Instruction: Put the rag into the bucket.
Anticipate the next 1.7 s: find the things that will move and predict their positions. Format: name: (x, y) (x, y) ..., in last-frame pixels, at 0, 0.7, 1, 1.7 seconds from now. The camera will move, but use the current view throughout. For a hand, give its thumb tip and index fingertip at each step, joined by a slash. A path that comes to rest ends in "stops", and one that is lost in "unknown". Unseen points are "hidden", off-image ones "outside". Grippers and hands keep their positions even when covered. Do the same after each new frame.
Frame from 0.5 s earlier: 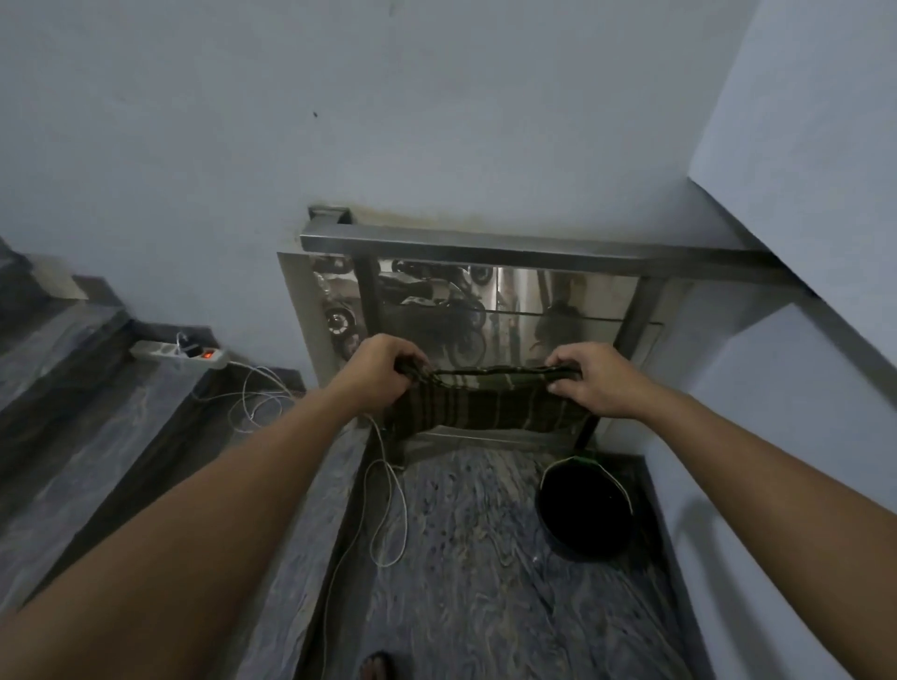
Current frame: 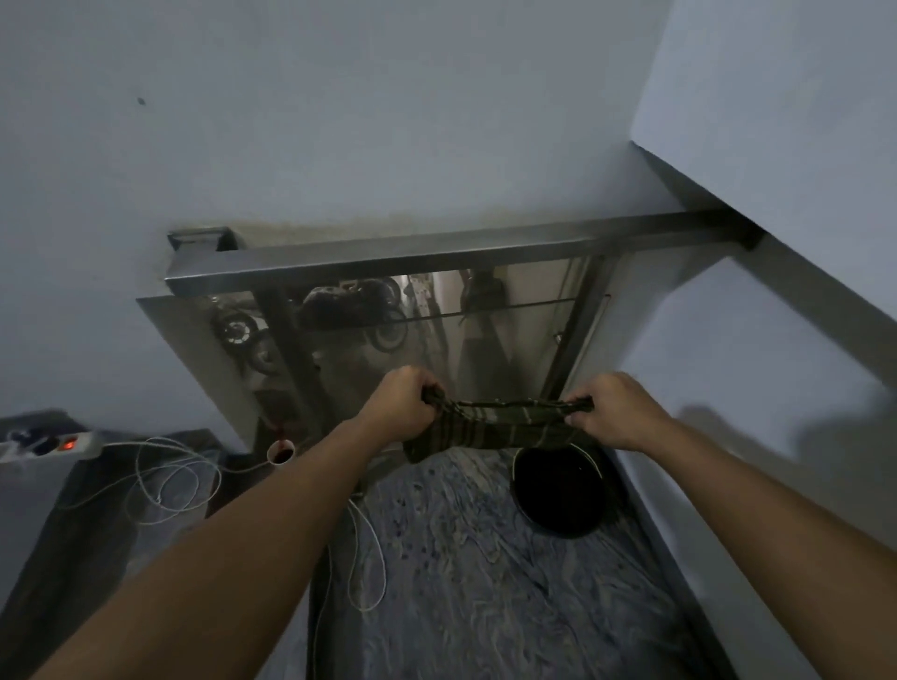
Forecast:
dark green striped rag: (493, 425) (568, 450) (569, 466) (559, 487)
left hand: (434, 410)/(445, 405) (536, 440)/(544, 418) (543, 458)/(547, 436) (536, 481)/(542, 465)
right hand: (567, 418)/(559, 414) (608, 460)/(597, 444) (600, 474)/(598, 456) (582, 496)/(580, 484)

